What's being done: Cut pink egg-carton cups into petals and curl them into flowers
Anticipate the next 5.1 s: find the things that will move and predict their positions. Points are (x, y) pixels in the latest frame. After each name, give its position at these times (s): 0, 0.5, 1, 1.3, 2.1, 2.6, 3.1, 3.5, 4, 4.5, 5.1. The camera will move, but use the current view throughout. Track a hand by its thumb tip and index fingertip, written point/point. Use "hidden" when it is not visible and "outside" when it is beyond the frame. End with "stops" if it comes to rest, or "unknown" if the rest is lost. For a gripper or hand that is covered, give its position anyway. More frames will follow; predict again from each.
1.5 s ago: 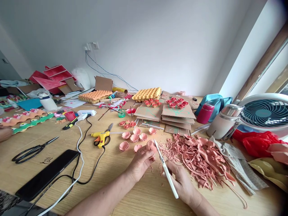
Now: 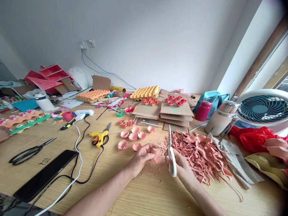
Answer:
white-handled scissors: (171, 151) (168, 156) (165, 161) (164, 159) (163, 160) (163, 160) (162, 161) (163, 162) (163, 163) (163, 164) (164, 160)
pink egg-carton cup: (157, 157) (156, 157) (155, 152) (151, 148) (153, 152) stops
left hand: (155, 156)/(158, 148) (153, 155)/(159, 149) (155, 149)/(154, 153) (152, 146)/(152, 150) (154, 149)/(155, 152) (155, 151)/(157, 153) (156, 153)/(158, 156) (157, 153)/(160, 154) (156, 154)/(159, 155) (156, 154)/(158, 156) (152, 151)/(154, 154)
right hand: (165, 158)/(167, 161) (171, 153)/(165, 166) (162, 164)/(168, 172) (164, 164)/(171, 169) (164, 165)/(169, 166) (163, 166)/(167, 167) (162, 169)/(167, 168) (164, 169)/(168, 169) (162, 171)/(170, 171) (163, 171)/(169, 173) (164, 164)/(172, 170)

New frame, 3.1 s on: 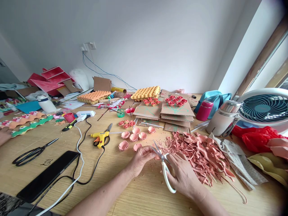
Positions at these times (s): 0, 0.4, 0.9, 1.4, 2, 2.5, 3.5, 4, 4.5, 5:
white-handled scissors: (163, 162) (164, 162) (164, 163) (164, 164) (165, 160) (165, 165) (166, 161) (169, 164) (166, 165) (166, 164)
left hand: (157, 153)/(159, 156) (158, 154)/(161, 155) (157, 154)/(160, 155) (157, 154)/(159, 157) (153, 151)/(154, 154) (154, 153)/(156, 155) (152, 151)/(153, 154) (153, 152)/(158, 151) (153, 151)/(156, 152) (154, 152)/(155, 155)
right hand: (163, 170)/(168, 168) (165, 169)/(169, 169) (163, 171)/(171, 172) (164, 172)/(170, 173) (165, 165)/(173, 171) (166, 171)/(170, 174) (166, 167)/(172, 171) (169, 166)/(168, 178) (167, 171)/(172, 173) (168, 171)/(171, 171)

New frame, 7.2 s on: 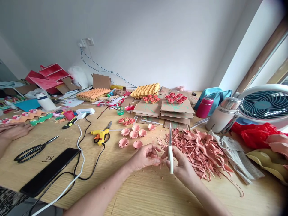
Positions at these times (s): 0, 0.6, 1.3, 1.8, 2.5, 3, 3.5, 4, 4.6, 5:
white-handled scissors: (171, 149) (176, 145) (167, 156) (166, 158) (164, 160) (165, 161) (166, 162) (165, 163) (169, 152) (176, 148)
pink egg-carton cup: (158, 157) (159, 153) (153, 145) (150, 144) (151, 144) (152, 145) (152, 144) (151, 144) (154, 147) (159, 153)
left hand: (161, 162)/(160, 153) (162, 163)/(162, 147) (153, 148)/(150, 146) (152, 147)/(151, 146) (154, 150)/(152, 151) (155, 151)/(153, 152) (154, 149)/(153, 148) (152, 149)/(150, 149) (156, 153)/(154, 155) (162, 161)/(157, 160)
right hand: (163, 161)/(166, 158) (166, 156)/(168, 151) (163, 161)/(167, 164) unknown

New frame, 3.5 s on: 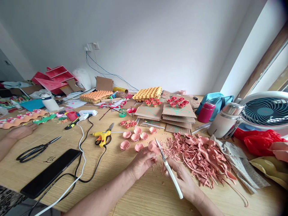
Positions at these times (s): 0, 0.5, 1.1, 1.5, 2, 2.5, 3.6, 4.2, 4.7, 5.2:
white-handled scissors: (167, 167) (167, 167) (171, 156) (178, 152) (172, 154) (172, 156) (165, 161) stops
pink egg-carton cup: (154, 147) (153, 147) (156, 150) (161, 157) (159, 158) (160, 158) (152, 149) (156, 153) stops
left hand: (156, 153)/(155, 152) (154, 153)/(152, 153) (158, 157)/(155, 159) (165, 165)/(159, 164) (159, 160)/(161, 150) (157, 158)/(163, 154) (153, 147)/(153, 150) (156, 151)/(158, 153) (158, 154)/(160, 156) (158, 153)/(161, 156)
right hand: (164, 170)/(165, 175) (164, 170)/(167, 176) (165, 165)/(167, 165) (166, 165)/(170, 160) (168, 159)/(170, 166) (174, 153)/(169, 166) (167, 166)/(171, 168) (166, 168)/(171, 168) (165, 170)/(170, 168) (166, 172)/(169, 168)

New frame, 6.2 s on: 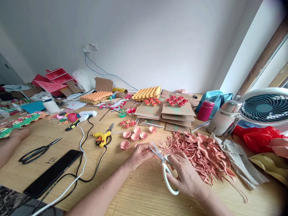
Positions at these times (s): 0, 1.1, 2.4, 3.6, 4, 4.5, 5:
white-handled scissors: (164, 163) (171, 153) (173, 152) (166, 162) (165, 165) stops
pink egg-carton cup: (153, 152) (157, 157) (158, 153) (151, 144) (150, 144) (152, 146) (153, 147)
left hand: (157, 152)/(159, 154) (158, 156)/(156, 155) (162, 160)/(161, 148) (153, 148)/(151, 138) (152, 148)/(151, 138) (155, 150)/(153, 140) (157, 152)/(153, 143)
right hand: (165, 171)/(171, 171) (167, 162)/(170, 164) (163, 162)/(167, 158) (162, 166)/(167, 172) (161, 169)/(165, 173) stops

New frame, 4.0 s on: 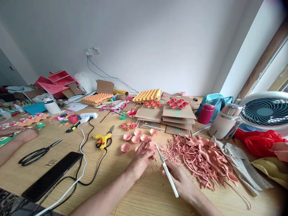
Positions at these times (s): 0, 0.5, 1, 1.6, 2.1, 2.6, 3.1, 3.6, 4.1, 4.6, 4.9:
white-handled scissors: (166, 169) (165, 168) (165, 168) (165, 167) (166, 167) (166, 168) (174, 154) (176, 153) (178, 151) (166, 162) (166, 162)
pink egg-carton cup: (151, 147) (153, 149) (154, 150) (153, 150) (153, 149) (152, 148) (156, 152) (161, 161) (162, 162) (155, 153) (156, 153)
left hand: (153, 151)/(152, 141) (156, 153)/(153, 143) (158, 156)/(154, 146) (158, 156)/(154, 146) (157, 154)/(153, 143) (155, 152)/(153, 143) (159, 157)/(156, 148) (160, 158)/(156, 156) (165, 161)/(162, 164) (156, 151)/(156, 153) (155, 151)/(156, 152)
right hand: (162, 172)/(166, 177) (161, 174)/(164, 178) (161, 172)/(164, 176) (162, 170)/(165, 176) (162, 171)/(165, 177) (162, 171)/(165, 177) (165, 164)/(167, 162) (167, 163)/(169, 158) (169, 160)/(172, 159) (165, 168)/(171, 170) (166, 168)/(171, 168)

